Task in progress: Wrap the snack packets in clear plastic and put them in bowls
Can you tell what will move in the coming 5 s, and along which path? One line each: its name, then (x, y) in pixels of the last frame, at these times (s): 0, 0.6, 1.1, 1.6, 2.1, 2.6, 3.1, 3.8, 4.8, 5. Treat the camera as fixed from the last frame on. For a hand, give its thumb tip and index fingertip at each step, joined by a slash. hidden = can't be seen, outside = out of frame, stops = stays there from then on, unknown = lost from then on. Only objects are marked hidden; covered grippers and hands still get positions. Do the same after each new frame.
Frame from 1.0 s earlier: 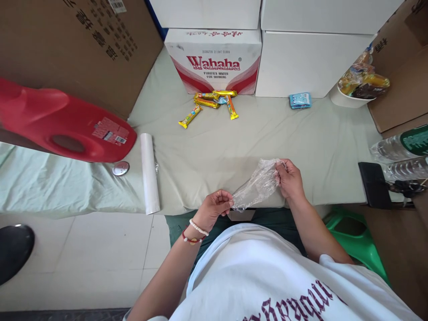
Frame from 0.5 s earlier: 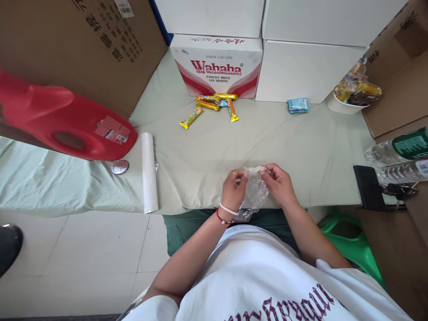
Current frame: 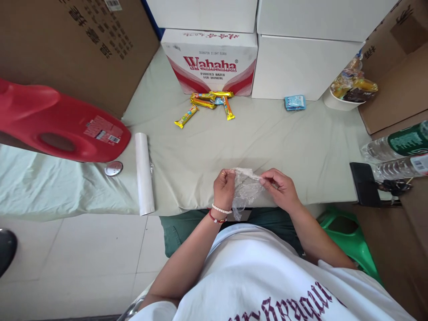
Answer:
clear plastic wrap sheet: (246, 189) (244, 181) (238, 176) (237, 174) (236, 171) (242, 173) (250, 175) (250, 171) (243, 168) (246, 171)
left hand: (235, 170)/(235, 178) (215, 164)/(227, 170) (212, 162)/(222, 164) unknown
right hand: (262, 181)/(260, 181) (268, 175)/(267, 179) (243, 186)/(245, 178) (257, 175)/(257, 177) (248, 172)/(250, 173) (276, 170)/(279, 171) (294, 178)/(294, 179) (266, 139)/(269, 143) (264, 152)/(265, 157) (274, 155)/(275, 159)

